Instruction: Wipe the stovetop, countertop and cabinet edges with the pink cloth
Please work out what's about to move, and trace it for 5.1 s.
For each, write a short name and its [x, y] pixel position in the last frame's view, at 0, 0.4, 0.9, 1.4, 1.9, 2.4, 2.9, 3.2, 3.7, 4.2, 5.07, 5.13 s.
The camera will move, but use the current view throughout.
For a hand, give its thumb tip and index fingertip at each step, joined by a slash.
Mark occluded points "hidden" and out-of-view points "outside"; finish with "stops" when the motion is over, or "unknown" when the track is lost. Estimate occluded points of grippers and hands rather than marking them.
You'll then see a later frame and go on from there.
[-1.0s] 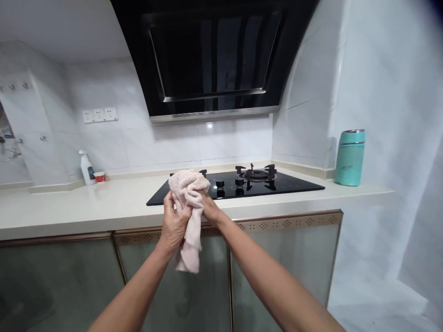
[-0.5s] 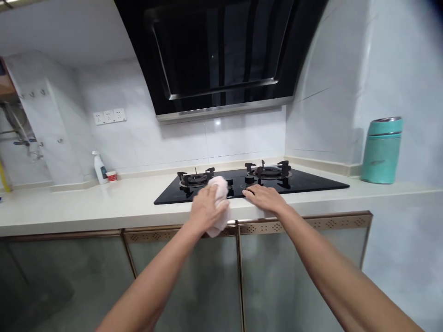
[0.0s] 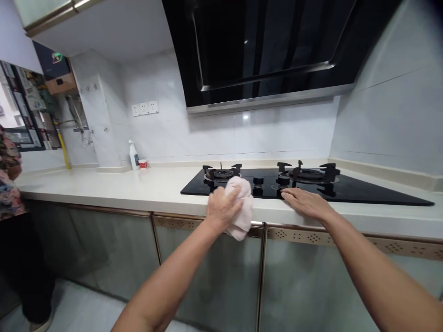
pink cloth: [239, 207] [159, 200] [190, 202] [259, 204] [198, 204] [146, 200] [240, 205] [271, 208] [158, 201] [210, 205] [263, 214] [265, 213]
left hand: [241, 201]/[238, 189] [161, 190]/[158, 190] [196, 195]/[193, 187] [263, 225]/[272, 195] [197, 216]/[197, 193] [146, 213]/[146, 194] [235, 226]/[235, 201] [265, 225]/[267, 200] [158, 210]/[158, 189] [211, 219]/[209, 199] [261, 214]/[257, 191] [249, 201]/[245, 188]
right hand: [283, 194]/[280, 195] [280, 195]/[279, 193] [278, 194]/[279, 192] [282, 195]/[280, 192] [285, 196]/[281, 193] [281, 195]/[281, 193] [279, 194]/[280, 193] [284, 194]/[280, 193] [282, 195]/[280, 193] [278, 192]/[278, 193] [259, 192]/[262, 185] [255, 196]/[258, 188]

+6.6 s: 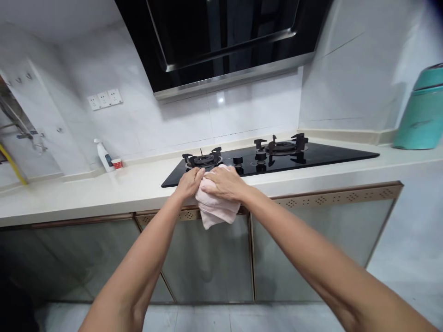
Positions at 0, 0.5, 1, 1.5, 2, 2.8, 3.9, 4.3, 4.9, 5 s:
pink cloth: [219, 198] [331, 185] [219, 198] [298, 186] [217, 198] [240, 194] [234, 193] [158, 203] [224, 193] [242, 192]
left hand: [204, 170]/[205, 179] [214, 176]/[211, 181] [208, 173]/[207, 181] [212, 175]/[209, 182] [206, 170]/[205, 179] [213, 173]/[210, 176] [237, 203]/[232, 180] [163, 209]/[157, 190] [230, 206]/[220, 187] [245, 204]/[235, 185]
right hand: [203, 188]/[206, 181] [317, 178]/[316, 164] [206, 195]/[212, 181] [288, 187]/[288, 168] [204, 198]/[208, 180] [226, 194]/[226, 176] [243, 167]/[241, 176] [242, 174]/[240, 179] [240, 171]/[241, 177] [241, 169]/[241, 176]

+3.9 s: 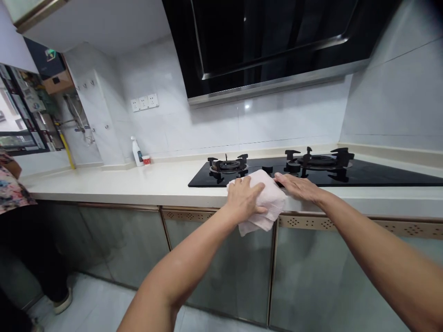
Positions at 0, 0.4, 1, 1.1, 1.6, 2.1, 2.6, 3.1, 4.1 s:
pink cloth: [262, 200] [183, 199] [251, 199] [270, 201] [202, 199] [191, 195] [212, 178] [268, 180] [186, 188]
left hand: [264, 212]/[261, 186] [188, 205]/[183, 187] [255, 213]/[246, 193] [273, 214]/[263, 192] [206, 205]/[198, 188] [190, 186]/[185, 182] [212, 183]/[210, 177] [280, 192]/[270, 176] [189, 193]/[185, 189]

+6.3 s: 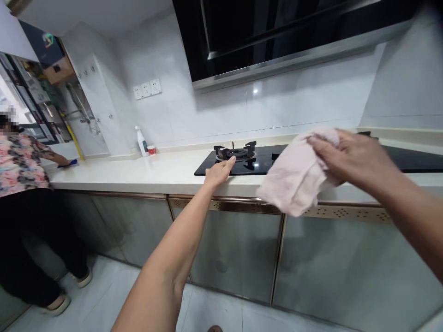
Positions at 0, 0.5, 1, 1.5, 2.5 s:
pink cloth: [299, 172] [269, 184] [261, 184] [297, 184] [389, 185]
left hand: [235, 156]/[234, 165] [239, 160]/[236, 171] [233, 162]/[232, 174] [244, 169]/[236, 169] [242, 171]/[237, 171]
right hand: [307, 139]/[304, 145] [252, 165]/[261, 165] [264, 167]/[259, 170] unknown

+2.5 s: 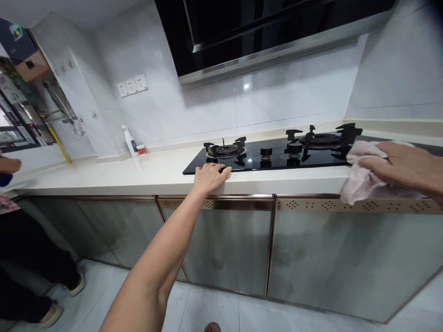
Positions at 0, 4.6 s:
pink cloth: [370, 175] [259, 191]
right hand: [357, 160]/[359, 155] [225, 163]/[225, 171]

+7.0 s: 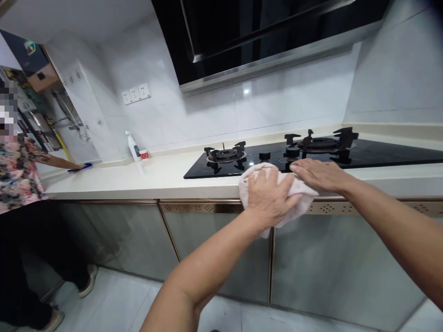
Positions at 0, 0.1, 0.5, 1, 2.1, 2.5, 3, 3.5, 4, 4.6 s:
pink cloth: [276, 196] [281, 195] [238, 196] [176, 198] [215, 198] [177, 198] [185, 183] [194, 181] [254, 189] [285, 255]
left hand: [297, 195]/[289, 175] [304, 196]/[298, 175] [247, 202]/[249, 183] [179, 201]/[177, 182] [220, 202]/[219, 182] [173, 186]/[170, 178] [182, 169]/[175, 172] [199, 164]/[194, 166] [270, 169]/[261, 166] [268, 220]/[269, 214]

